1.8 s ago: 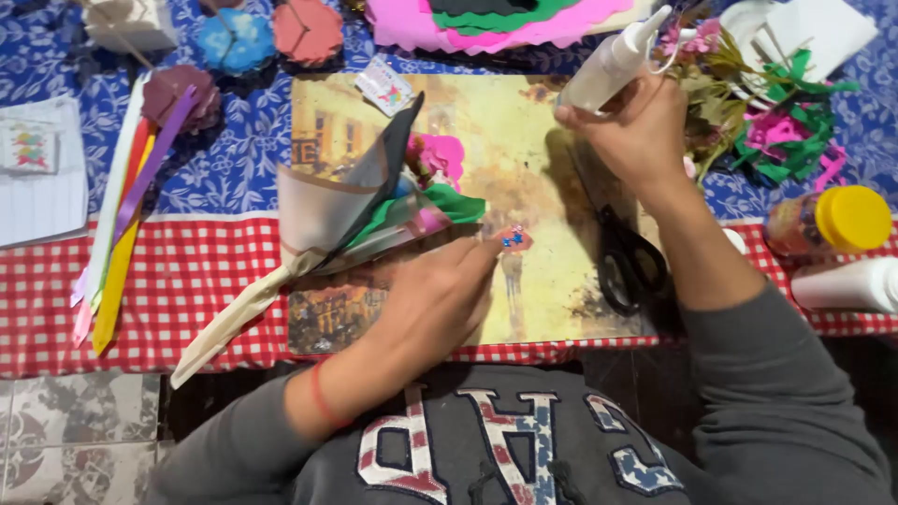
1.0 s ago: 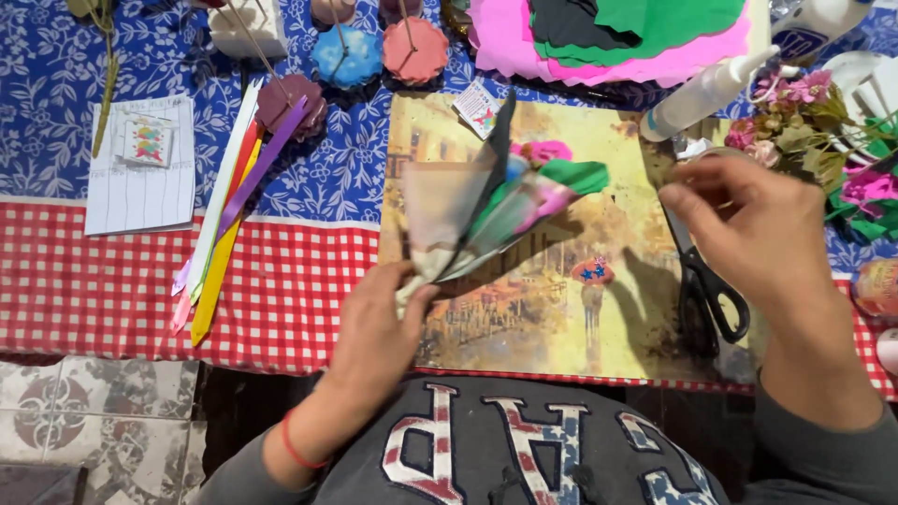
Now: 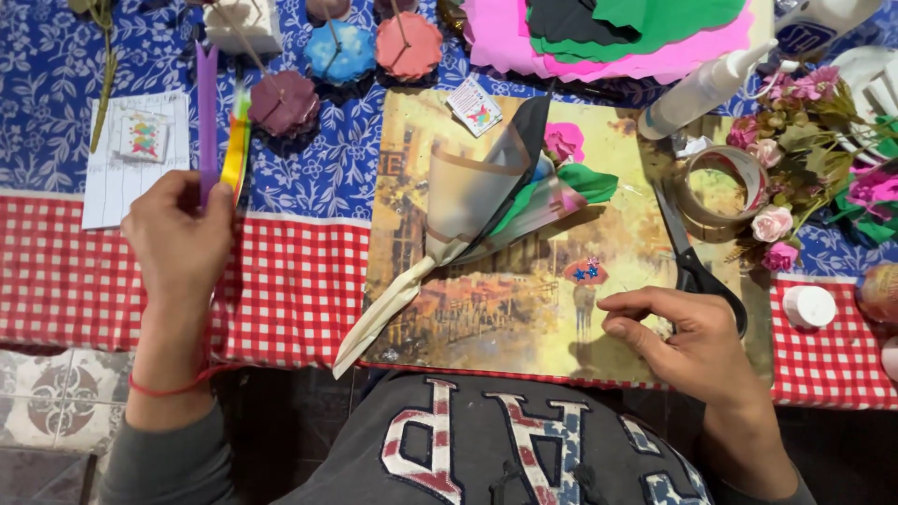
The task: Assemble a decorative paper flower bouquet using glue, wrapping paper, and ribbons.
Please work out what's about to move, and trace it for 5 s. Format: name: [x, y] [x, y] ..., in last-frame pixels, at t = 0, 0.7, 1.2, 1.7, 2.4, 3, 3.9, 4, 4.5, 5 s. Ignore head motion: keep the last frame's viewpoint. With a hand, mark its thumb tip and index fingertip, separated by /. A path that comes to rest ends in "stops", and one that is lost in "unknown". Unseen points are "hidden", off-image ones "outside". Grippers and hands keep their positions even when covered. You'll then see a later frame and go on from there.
bunch of colored ribbons: [222, 175] [505, 209] [514, 224] [509, 233] [502, 230] [479, 229] [260, 216] stops
white pull-bow ribbon: hidden hidden [558, 211] [579, 212] [573, 223] [579, 234] [316, 167] stops
light blue ribbon: hidden [225, 224] [225, 224] [225, 224] [225, 224] [225, 224] [225, 224] [241, 181] [255, 177] [225, 148]
left hand: [228, 187]/[216, 187] [510, 224]/[517, 203] [527, 235]/[543, 230] [530, 242]/[552, 232] [527, 236]/[542, 235] [522, 256]/[525, 229] [214, 205]/[189, 203] [217, 209]/[194, 211] [244, 187]/[205, 186] [210, 182]/[182, 180]
right hand: [613, 322]/[608, 302] [551, 201]/[530, 192] [569, 216]/[558, 216] [551, 212]/[566, 233] [568, 209]/[560, 190] [599, 202]/[587, 168] [736, 112]/[669, 124] [717, 123]/[652, 134] [671, 139]/[630, 151] [662, 147]/[622, 158]

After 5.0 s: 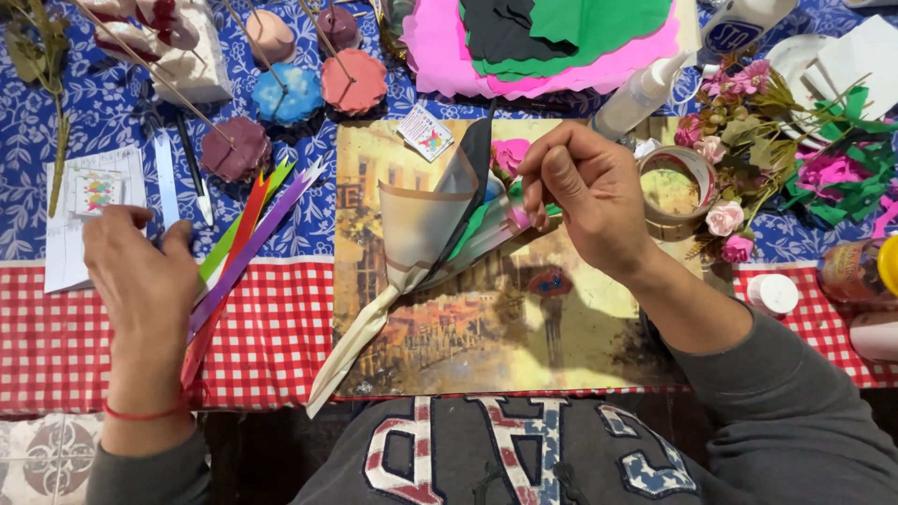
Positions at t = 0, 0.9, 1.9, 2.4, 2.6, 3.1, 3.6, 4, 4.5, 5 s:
bunch of colored ribbons: [232, 262] [257, 217] [219, 266] stops
white pull-bow ribbon: [283, 208] [257, 182] [252, 185] [413, 227] [316, 227] [450, 221] [466, 221] [479, 213] [472, 203] [470, 208]
light blue ribbon: [168, 203] [181, 244] stops
left hand: [180, 235]/[153, 236] [235, 206]/[237, 194] [233, 212]/[229, 210] [451, 229]/[443, 209] [477, 237]/[476, 220] [480, 238]/[470, 206] [470, 241]/[468, 206] [461, 228]/[466, 215] [456, 214]/[463, 205] [468, 230]/[474, 208]
right hand: [553, 159]/[528, 172] [526, 175]/[513, 195] [509, 183]/[500, 194] [493, 210]/[480, 195] [492, 216]/[481, 198] [499, 215]/[497, 185] [516, 217]/[504, 195] [530, 210]/[508, 191] [485, 230]/[503, 200] [489, 222]/[491, 214]

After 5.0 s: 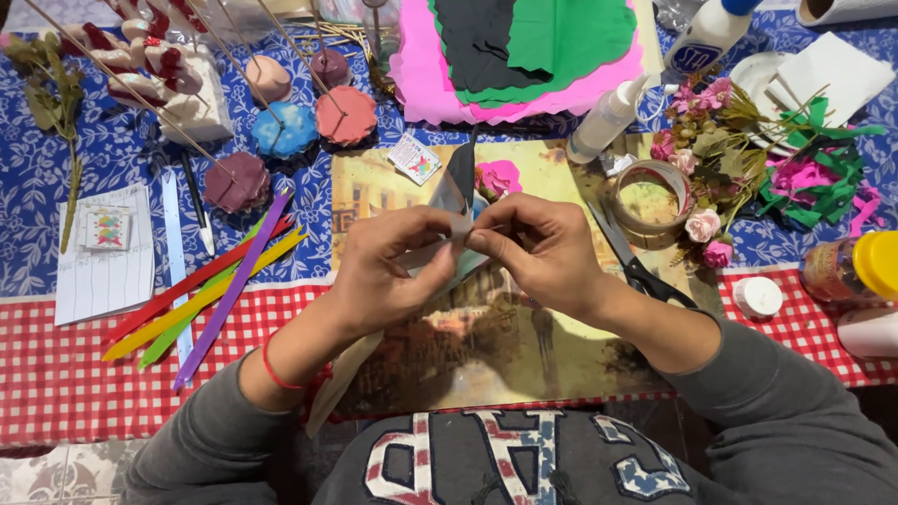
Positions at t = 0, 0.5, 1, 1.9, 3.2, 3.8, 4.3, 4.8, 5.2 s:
white pull-bow ribbon: [460, 229] [451, 275] [471, 292] [492, 292] [476, 328] [469, 311] [490, 380] [492, 351] [509, 345]
left hand: [456, 248]/[460, 227] [450, 283]/[455, 256] [457, 279]/[487, 258] [477, 297]/[496, 281] [429, 336]/[476, 314] [426, 245]/[471, 300] [452, 353]/[488, 368] [471, 362]/[499, 347] [472, 350]/[497, 340]
right hand: [477, 241]/[479, 233] [476, 255]/[473, 258] [491, 233]/[496, 237] [503, 192]/[503, 203] [536, 130]/[537, 143] [494, 271]/[465, 251] [535, 326]/[508, 323] [514, 329]/[515, 318] [524, 335]/[517, 331]

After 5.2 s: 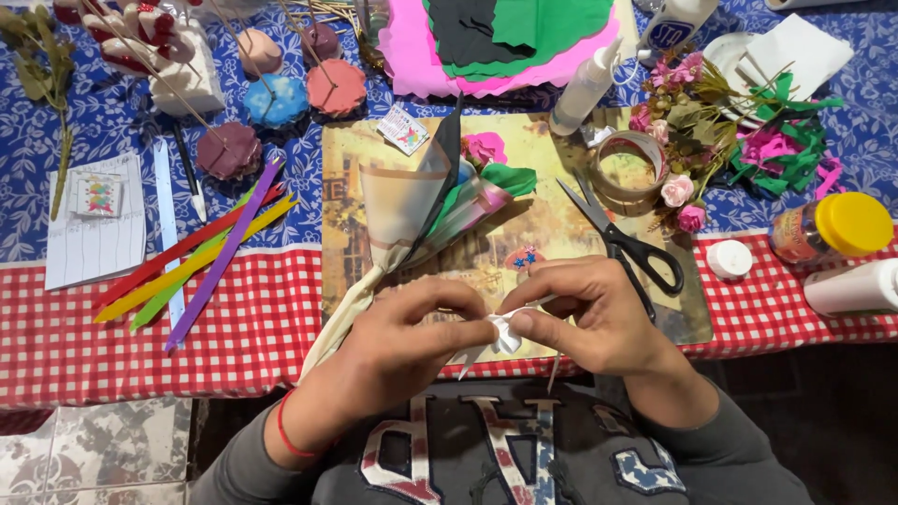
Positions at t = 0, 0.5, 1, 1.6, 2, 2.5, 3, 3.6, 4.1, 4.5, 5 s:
white pull-bow ribbon: [502, 332] [501, 338] [489, 326] [474, 327] [488, 311] [489, 315] [482, 301] [483, 310] [476, 307] [466, 300] [452, 294]
left hand: [464, 339]/[490, 328] [457, 355]/[492, 337] [454, 368]/[474, 338] [479, 308]/[473, 280] [481, 311]/[481, 292] [480, 306]/[480, 294] [483, 302]/[468, 291] [483, 302]/[471, 285] [478, 285]/[472, 277] [464, 274]/[456, 270] [439, 263]/[428, 261]
right hand: [517, 322]/[510, 318] [505, 329]/[509, 321] [516, 303]/[518, 298] [498, 295]/[493, 279] [508, 285]/[516, 269] [501, 285]/[574, 165] [479, 301]/[485, 259] [491, 285]/[491, 252] [494, 276]/[500, 247] [502, 287]/[513, 264] [479, 318]/[474, 312]

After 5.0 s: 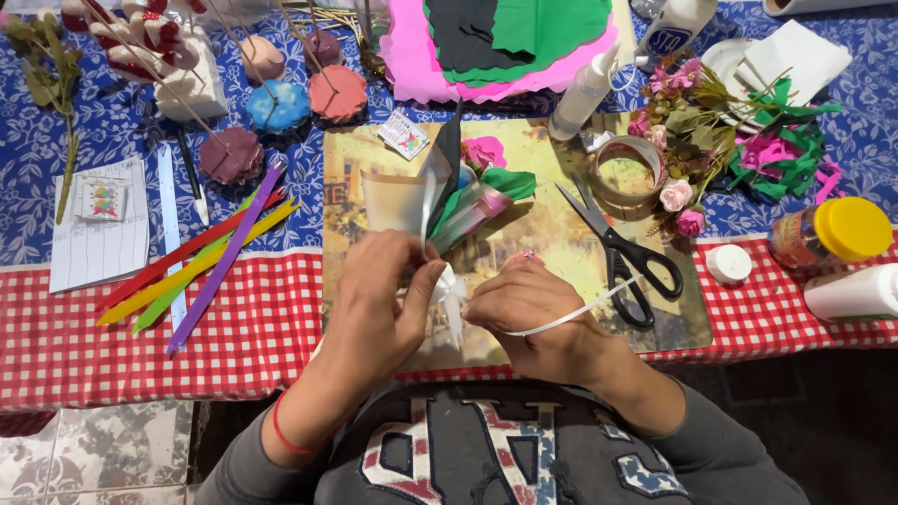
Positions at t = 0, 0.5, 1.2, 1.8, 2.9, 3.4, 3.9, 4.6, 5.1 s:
white pull-bow ribbon: [452, 295] [461, 299] [480, 303] [477, 286] [463, 268] [453, 282] [441, 289] [468, 297] [463, 304]
left hand: [439, 264]/[429, 261] [435, 274]/[438, 284] [484, 326]/[474, 317] [464, 310]/[478, 294] [456, 274]/[446, 270] [438, 267]/[427, 264] [403, 262]/[395, 264] [361, 261]/[362, 262] [447, 311]/[443, 293]
right hand: [478, 319]/[474, 312] [498, 351]/[461, 334] [493, 296]/[496, 282] [484, 279]/[483, 271] [460, 284]/[475, 262] [533, 286]/[527, 291] [613, 283]/[607, 304] [507, 300]/[505, 297] [503, 303]/[507, 287]

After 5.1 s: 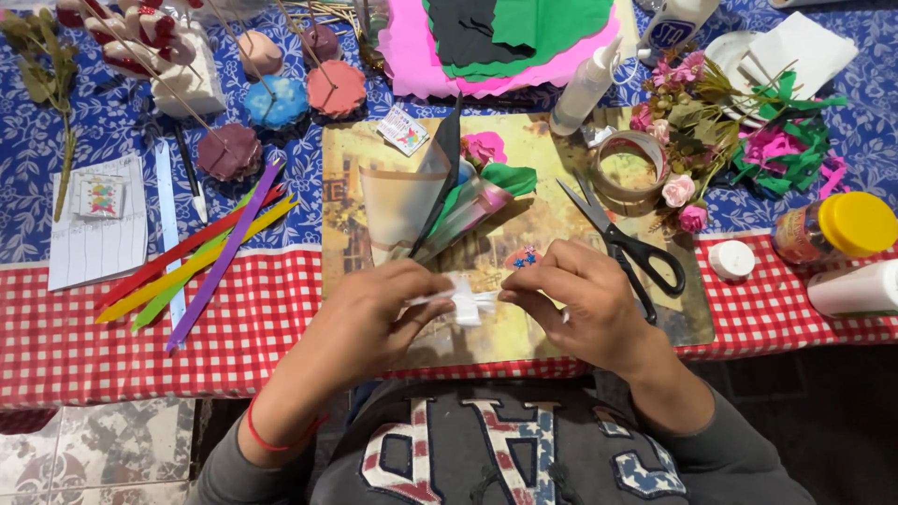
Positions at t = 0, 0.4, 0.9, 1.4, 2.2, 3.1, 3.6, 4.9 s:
white pull-bow ribbon: [466, 300] [474, 277] [477, 266] [482, 281] [482, 298] [493, 316] [490, 265] [471, 272]
left hand: [450, 307]/[446, 289] [467, 298]/[445, 293] [450, 278]/[469, 290] [475, 314]/[483, 301] [483, 314]/[466, 314] [466, 326]/[481, 309] [449, 295]/[475, 262] [409, 279]/[406, 274]
right hand: [506, 300]/[511, 283] [499, 319]/[502, 311] [489, 302]/[492, 289] [492, 316]/[495, 304] [499, 310]/[495, 293] [499, 298]/[505, 285] [495, 294]/[507, 289] [540, 264]/[544, 267]

